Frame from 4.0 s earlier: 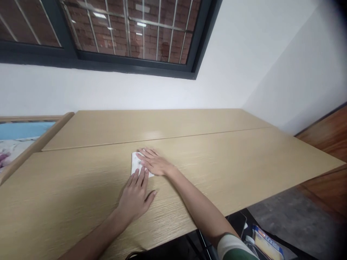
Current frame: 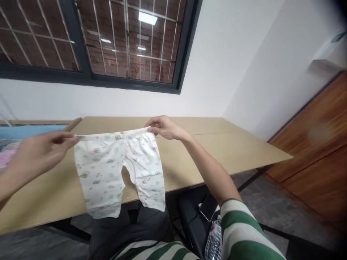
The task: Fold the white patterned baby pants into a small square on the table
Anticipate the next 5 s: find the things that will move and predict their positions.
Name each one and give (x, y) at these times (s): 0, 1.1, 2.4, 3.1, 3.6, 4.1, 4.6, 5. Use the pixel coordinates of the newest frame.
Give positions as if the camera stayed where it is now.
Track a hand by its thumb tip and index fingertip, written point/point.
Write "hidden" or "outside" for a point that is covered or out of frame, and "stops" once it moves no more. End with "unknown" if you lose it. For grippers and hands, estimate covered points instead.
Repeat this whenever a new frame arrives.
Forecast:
white patterned baby pants: (119, 165) (135, 163) (123, 163) (118, 165) (120, 167) (125, 166) (125, 161) (126, 172)
left hand: (74, 135)/(70, 136) (128, 137)/(125, 136) (125, 177)/(124, 191) (108, 200)/(111, 194) (119, 204)/(119, 188) (126, 196)/(125, 184) (116, 197)/(120, 188) (111, 209)/(120, 206)
right hand: (148, 129)/(146, 129) (149, 139)/(149, 139) (128, 132)/(130, 128) (99, 154)/(98, 148) (114, 158)/(110, 152) (121, 142)/(119, 137) (126, 185)/(126, 181) (134, 196)/(128, 198)

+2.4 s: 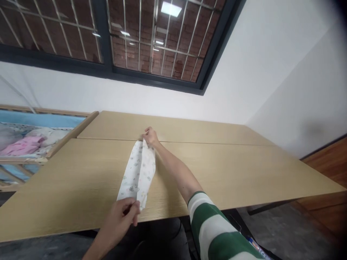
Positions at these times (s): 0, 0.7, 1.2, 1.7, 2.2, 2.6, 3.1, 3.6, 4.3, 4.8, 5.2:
white patterned baby pants: (138, 173) (134, 176) (134, 176) (140, 175) (141, 172) (143, 188) (143, 164) (145, 165) (143, 167) (143, 164) (145, 168)
left hand: (143, 198)/(141, 215) (122, 220)/(124, 211) (132, 223)/(133, 205) (140, 217)/(141, 202) (130, 217)/(135, 206) (126, 237)/(135, 234) (136, 146)/(136, 145) (143, 165)/(141, 159) (146, 190)/(142, 178) (133, 179)/(135, 176) (136, 175)/(136, 176)
right hand: (144, 135)/(146, 131) (114, 162)/(113, 153) (129, 165)/(125, 156) (136, 145)/(134, 139) (142, 205)/(142, 198) (152, 224)/(145, 224) (147, 149)/(148, 145) (144, 149)/(142, 144) (136, 160)/(131, 152) (144, 162)/(143, 162) (155, 182)/(148, 178)

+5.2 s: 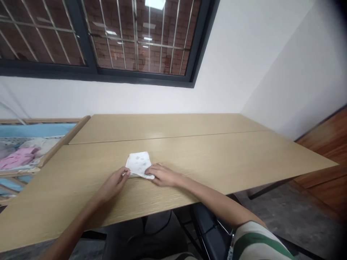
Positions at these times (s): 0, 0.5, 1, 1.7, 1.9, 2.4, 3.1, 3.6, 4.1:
white patterned baby pants: (139, 165) (138, 159) (138, 157) (137, 156) (137, 158) (140, 157) (140, 157) (140, 162) (142, 161)
left hand: (130, 172)/(131, 174) (131, 162)/(128, 156) (128, 161)/(126, 153) (140, 158)/(133, 149) (140, 160)/(133, 150) (144, 166)/(135, 150) (136, 162)/(131, 154) (150, 177)/(142, 167) (151, 178)/(144, 169)
right hand: (150, 177)/(143, 175) (146, 156)/(147, 158) (145, 152)/(147, 149) (136, 162)/(132, 152) (138, 160)/(134, 151) (145, 165)/(140, 152) (140, 148)/(144, 140) (134, 159)/(127, 154) (141, 158)/(135, 152)

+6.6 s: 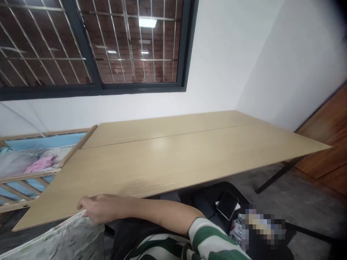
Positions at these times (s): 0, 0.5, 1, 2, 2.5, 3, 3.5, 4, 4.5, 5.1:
white patterned baby pants: (62, 242) (68, 218) (136, 172) (146, 168) (144, 165) (143, 168) (135, 169) (134, 170) (133, 168) (132, 164)
right hand: (84, 217)/(80, 209) (106, 186)/(95, 186) (154, 138)/(151, 139) (157, 139)/(157, 138) (158, 139)/(158, 140) (150, 133)/(151, 131) (133, 139)/(133, 136) (132, 142)/(132, 139) (124, 142)/(125, 142) (124, 185)/(115, 179)

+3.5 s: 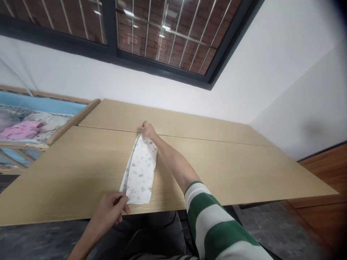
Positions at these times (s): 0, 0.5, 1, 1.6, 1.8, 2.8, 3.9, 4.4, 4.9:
white patterned baby pants: (140, 170) (139, 171) (139, 171) (140, 166) (140, 168) (146, 164) (150, 156) stops
left hand: (130, 195)/(127, 207) (123, 197)/(120, 211) (125, 199)/(119, 209) (136, 221)/(138, 201) (137, 217)/(140, 197) (140, 205)/(143, 194) (146, 139)/(144, 137) (150, 157)/(148, 151) (155, 181)/(150, 172)
right hand: (142, 130)/(142, 127) (139, 133)/(139, 130) (132, 134)/(133, 133) (126, 192)/(116, 181) (133, 160)/(127, 151) (151, 184)/(147, 180) (157, 141)/(158, 138) (153, 144)/(152, 136) (140, 170)/(131, 163)

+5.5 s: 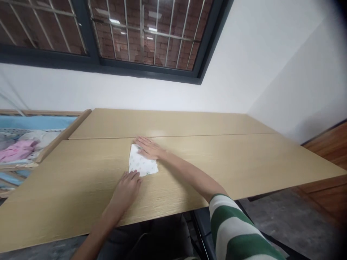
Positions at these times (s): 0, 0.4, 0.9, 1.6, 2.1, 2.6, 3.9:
left hand: (139, 180)/(141, 175) (133, 170)/(135, 169) (138, 169)/(138, 160) (143, 152)/(136, 140) (145, 157)/(138, 146) (145, 165)/(141, 149) (139, 166)/(136, 165)
right hand: (139, 151)/(134, 142) (152, 181)/(147, 164) (151, 155)/(150, 153) (147, 152)/(146, 141) (146, 156)/(144, 146) (149, 161)/(148, 146) (145, 151)/(149, 147)

